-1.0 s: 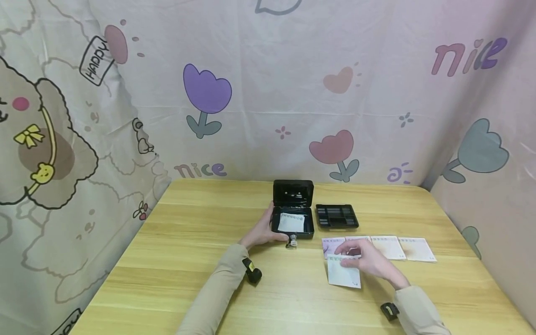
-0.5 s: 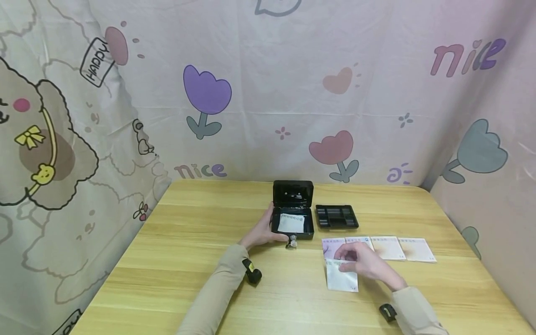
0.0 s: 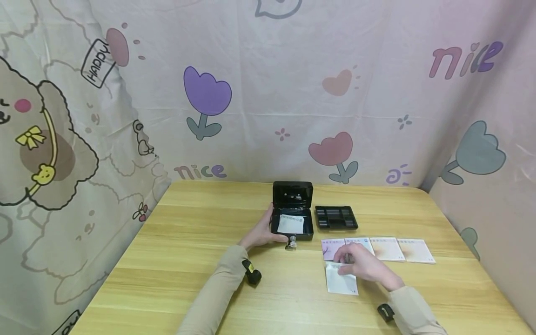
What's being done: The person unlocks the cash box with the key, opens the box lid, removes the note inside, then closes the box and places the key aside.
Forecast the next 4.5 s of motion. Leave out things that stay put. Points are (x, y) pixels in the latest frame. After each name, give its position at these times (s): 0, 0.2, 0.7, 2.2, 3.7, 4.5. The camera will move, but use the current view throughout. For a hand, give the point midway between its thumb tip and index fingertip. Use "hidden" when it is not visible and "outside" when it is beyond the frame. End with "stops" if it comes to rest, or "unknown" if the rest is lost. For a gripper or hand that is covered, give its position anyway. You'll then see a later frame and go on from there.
right hand: (333, 272) (332, 272) (331, 272) (313, 242) (287, 218) (284, 224)

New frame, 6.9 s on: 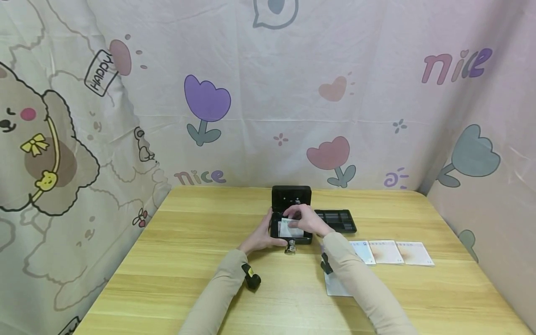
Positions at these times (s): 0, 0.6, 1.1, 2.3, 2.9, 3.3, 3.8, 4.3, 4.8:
pale green banknote: (291, 228) (292, 226) (298, 226) (351, 256) (370, 271) (374, 274) (372, 276) stops
right hand: (282, 222) (283, 219) (290, 214) (342, 246) (361, 259) (364, 263) (362, 266) stops

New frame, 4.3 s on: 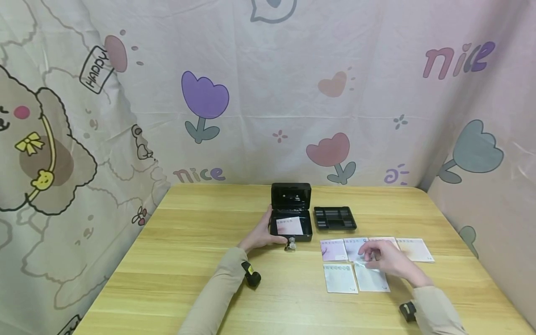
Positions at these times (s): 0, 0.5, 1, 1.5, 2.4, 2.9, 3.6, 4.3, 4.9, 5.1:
right hand: (360, 265) (358, 266) (353, 247) (331, 231) (296, 222) (283, 222) (279, 225) (278, 225) (280, 221) (280, 220)

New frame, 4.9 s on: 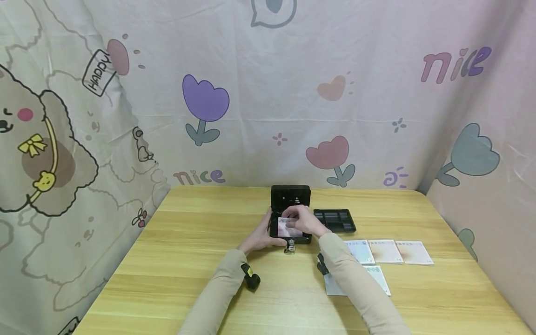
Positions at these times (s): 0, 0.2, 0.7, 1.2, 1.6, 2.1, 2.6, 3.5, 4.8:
pink banknote: (290, 227) (290, 226) (292, 226) (295, 222) (308, 228) (336, 242) (373, 253) (405, 276) (407, 280)
right hand: (279, 223) (279, 222) (281, 218) (287, 211) (299, 215) (328, 231) (363, 241) (394, 263) (380, 236)

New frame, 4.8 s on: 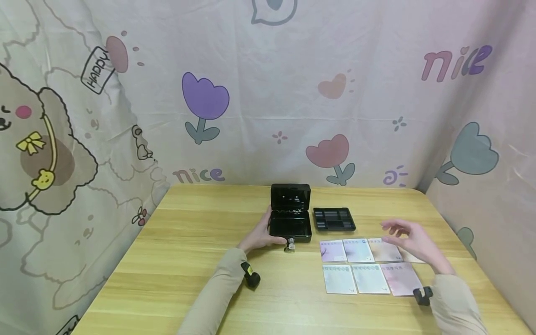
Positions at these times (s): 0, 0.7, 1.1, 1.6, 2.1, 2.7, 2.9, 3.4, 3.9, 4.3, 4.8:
right hand: (380, 235) (354, 224) (344, 220) (335, 219) (331, 219) stops

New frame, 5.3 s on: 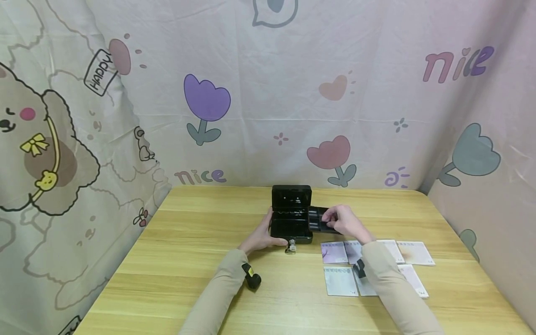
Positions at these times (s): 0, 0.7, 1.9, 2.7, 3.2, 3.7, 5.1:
black coin tray: (326, 221) (308, 222) (292, 224) stops
left hand: (274, 225) (275, 224) (280, 225) (280, 225) (280, 225) (277, 224) (267, 196)
right hand: (323, 225) (306, 227) (289, 225) (286, 227) (286, 229) (283, 221) (308, 195)

